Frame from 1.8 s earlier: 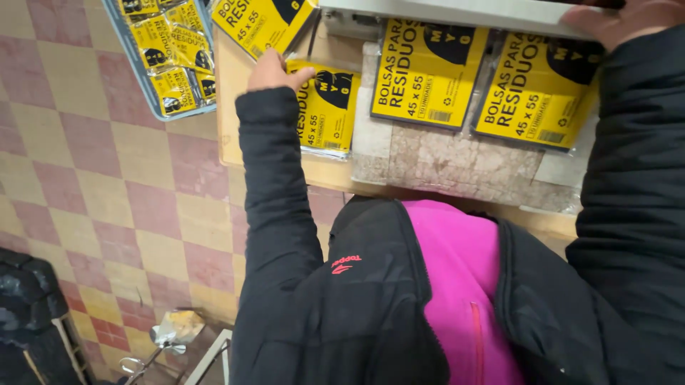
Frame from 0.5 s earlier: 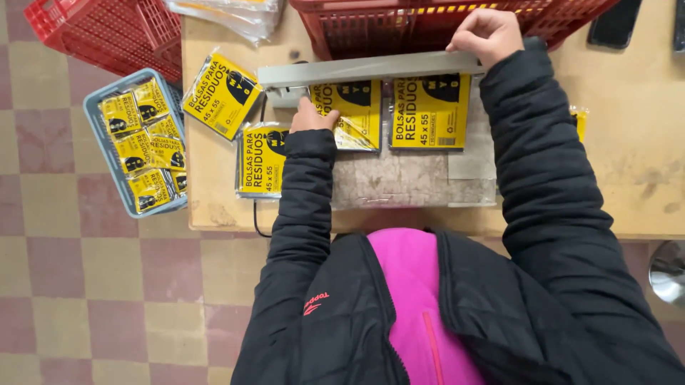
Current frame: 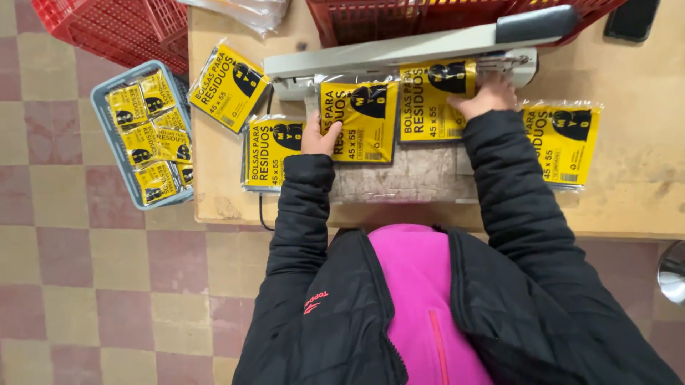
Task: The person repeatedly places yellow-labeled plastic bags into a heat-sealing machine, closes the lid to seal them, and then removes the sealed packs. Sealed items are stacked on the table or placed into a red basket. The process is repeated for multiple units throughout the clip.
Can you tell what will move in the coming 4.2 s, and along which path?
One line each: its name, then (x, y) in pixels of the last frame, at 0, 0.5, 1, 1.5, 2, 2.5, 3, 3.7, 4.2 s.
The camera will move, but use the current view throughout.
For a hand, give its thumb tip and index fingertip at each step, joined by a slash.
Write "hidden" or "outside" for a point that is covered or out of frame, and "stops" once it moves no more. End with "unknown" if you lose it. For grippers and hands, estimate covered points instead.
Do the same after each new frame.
yellow trash bag pack: (359, 121) (414, 146) (529, 156) stops
yellow trash bag pack: (437, 102) (460, 137) hidden hidden hidden hidden hidden hidden hidden
yellow trash bag pack: (274, 152) (274, 152) (274, 152) (271, 178) (259, 184) (317, 151) (369, 172) (337, 170) (332, 156)
yellow trash bag pack: hidden hidden hidden hidden hidden hidden hidden (410, 165) (409, 147)
left hand: (339, 124)/(333, 114) (394, 146)/(392, 130) (332, 151)/(323, 137) (261, 173)/(233, 168) (266, 177)/(251, 166) (295, 140)/(293, 131) (326, 133)/(336, 135) (302, 128)/(304, 129) (292, 120)/(286, 123)
right hand: (450, 99)/(476, 88) (451, 150)/(458, 132) (555, 161)/(572, 139) (319, 210)/(306, 194) (297, 220)/(289, 205) (363, 123)/(357, 112) (422, 145)/(403, 142) (442, 126)/(442, 124) (447, 107)/(446, 105)

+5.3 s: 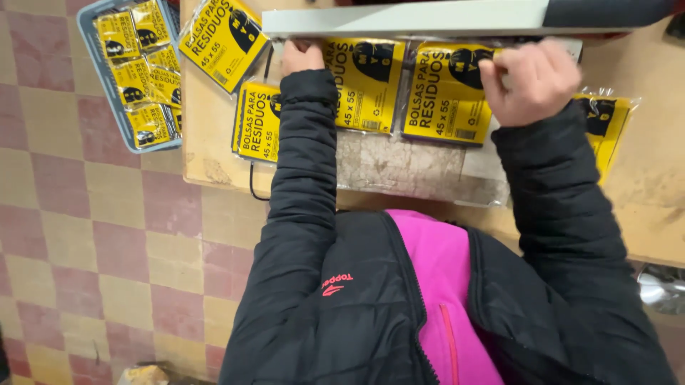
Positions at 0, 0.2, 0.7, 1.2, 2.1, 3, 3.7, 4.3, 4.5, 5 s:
heat sealer lever arm: (471, 16) (448, 20) (416, 25) (409, 29) (419, 35) (412, 41) (356, 11) stops
yellow trash bag pack: (362, 86) (357, 79) (354, 82) (351, 85) (354, 91) (354, 91) (346, 90) (335, 105) (359, 116) hidden
yellow trash bag pack: (452, 92) (452, 92) (452, 92) (452, 92) (452, 92) (452, 92) (438, 91) (419, 123) (376, 109) (513, 110)
left hand: (313, 39)/(304, 50) (317, 44)/(302, 52) (312, 59)/(298, 56) (312, 60)/(300, 56) (341, 90)/(303, 71) (340, 92)/(302, 75) (324, 92)/(310, 85) (313, 111)/(308, 89) (342, 115)/(346, 93) (483, 104)/(474, 74)

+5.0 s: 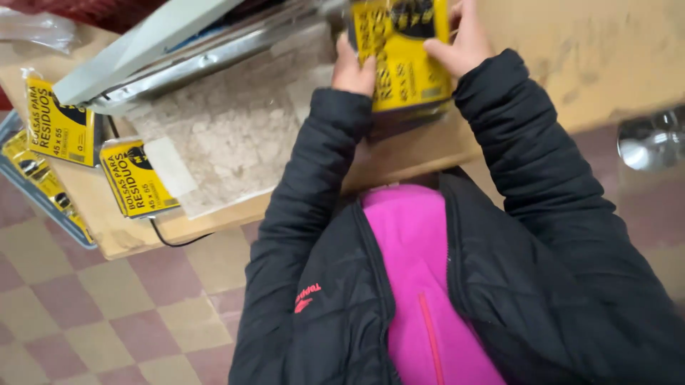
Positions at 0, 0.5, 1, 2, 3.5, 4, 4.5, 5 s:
yellow trash bag pack: (402, 51) (400, 73) hidden hidden hidden hidden hidden hidden
stack of yellow trash bag packs: (407, 115) (418, 83) (458, 80) (571, 32) outside hidden hidden hidden
yellow trash bag pack: (137, 179) (137, 179) (137, 179) (137, 179) (137, 179) (137, 179) (180, 138) (186, 141)
left hand: (369, 61)/(346, 37) (415, 143)/(396, 142) (438, 109)/(412, 92) (536, 71)/(507, 27) outside/(682, 4) (374, 130)/(380, 134) (210, 137)/(181, 153) (189, 141)/(166, 147)
right hand: (425, 40)/(440, 3) (397, 69)/(385, 55) (465, 89)/(445, 62) (534, 73)/(531, 55) outside (459, 87)/(458, 71) (325, 124)/(318, 113) (300, 118)/(296, 111)

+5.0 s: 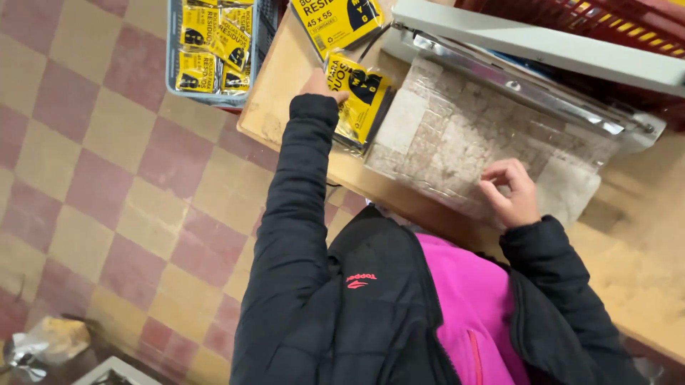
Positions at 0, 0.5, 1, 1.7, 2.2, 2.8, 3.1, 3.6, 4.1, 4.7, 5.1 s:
yellow trash bag pack: (356, 98) (354, 105) (333, 106) (426, 115) (494, 127) (490, 96) (490, 94) (487, 97) (483, 96) (512, 90) (512, 90)
yellow trash bag pack: hidden (409, 104) (379, 129) (457, 131) (548, 143) (536, 139) (553, 137) (552, 145) (553, 141) (555, 137) (575, 131)
left hand: (347, 97)/(323, 81) (341, 105)/(333, 89) (315, 99)/(314, 91) (403, 82)/(407, 65) (466, 74)/(456, 73) (447, 47)/(440, 46) (441, 53)/(430, 51) (441, 59)/(426, 59) (440, 57)/(425, 59) (478, 89)/(476, 66) (524, 177)/(557, 145)
right hand: (483, 183)/(487, 176) (400, 107)/(395, 104) (375, 88)/(377, 88) (467, 103)/(467, 101) (604, 126)/(602, 126) (598, 121)/(605, 116) (593, 142)/(634, 122) (592, 143)/(628, 127) (601, 141)/(630, 132) (585, 141)/(634, 124) (638, 134)/(666, 127)

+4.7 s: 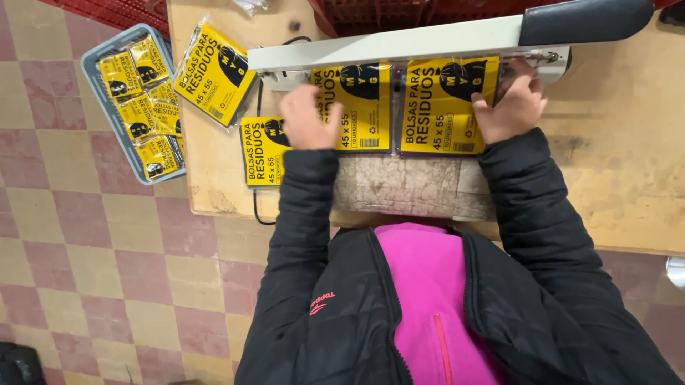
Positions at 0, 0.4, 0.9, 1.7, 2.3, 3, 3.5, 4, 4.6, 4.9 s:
heat sealer lever arm: (449, 38) (449, 38) (429, 48) (416, 48) (427, 61) (416, 59) (416, 58) (416, 55) (424, 56) (425, 50)
yellow trash bag pack: (448, 106) (447, 109) (445, 113) (447, 117) (447, 117) (447, 117) (447, 117) (447, 117) (447, 117) (445, 82)
left hand: (340, 108)/(322, 93) (427, 168)/(435, 131) (421, 153)/(436, 137) (338, 152)/(331, 143) (330, 109)/(303, 105) (342, 114)/(307, 97) (342, 114)/(306, 97) (342, 112)/(307, 95) (334, 101)/(305, 88) (330, 99)/(315, 90)
right hand: (479, 97)/(514, 61) (500, 92)/(525, 72) (455, 50)/(480, 32) (469, 53)/(483, 33) (471, 64)/(487, 48) (455, 58)/(471, 37) (456, 59)/(476, 34) (456, 56)/(476, 32) (502, 49)/(500, 58) (464, 88)/(498, 72)

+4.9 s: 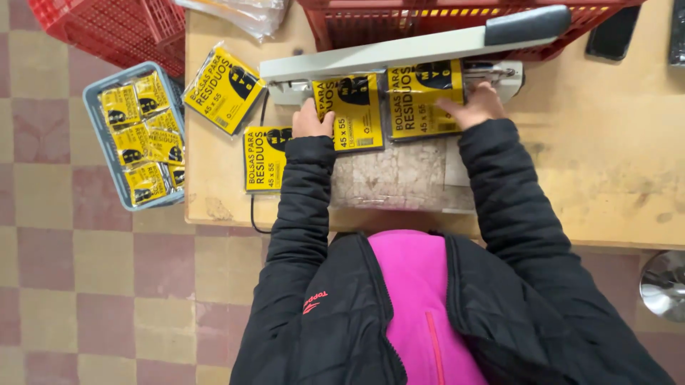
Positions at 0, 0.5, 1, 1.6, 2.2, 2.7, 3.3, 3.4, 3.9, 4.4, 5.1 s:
yellow trash bag pack: (349, 112) (379, 135) (522, 154) (533, 180) stops
yellow trash bag pack: (426, 98) (433, 129) (529, 162) hidden hidden hidden hidden hidden hidden hidden hidden
yellow trash bag pack: (268, 158) (268, 158) (268, 158) (281, 163) (320, 168) (348, 155) (346, 153) (341, 141) (345, 132) stops
yellow trash bag pack: hidden hidden hidden hidden (357, 144) (428, 153) (419, 162) (416, 149) (418, 134) (428, 132) (426, 133)
left hand: (331, 116)/(318, 108) (360, 134)/(360, 121) (313, 152)/(304, 142) (271, 158)/(256, 146) (292, 159)/(287, 148) (321, 140)/(322, 138) (310, 123)/(308, 125) (307, 115)/(305, 116) (304, 103)/(294, 107) (307, 111)/(300, 113) (311, 108)/(300, 114)
right hand: (442, 104)/(468, 92) (436, 133)/(442, 124) (541, 168)/(549, 149) (441, 144)/(442, 136) (363, 141)/(359, 140) (461, 150)/(457, 151) (451, 117)/(447, 119) (450, 106)/(447, 106) (457, 92)/(455, 91) (470, 107)/(479, 96) (471, 109)/(479, 102)

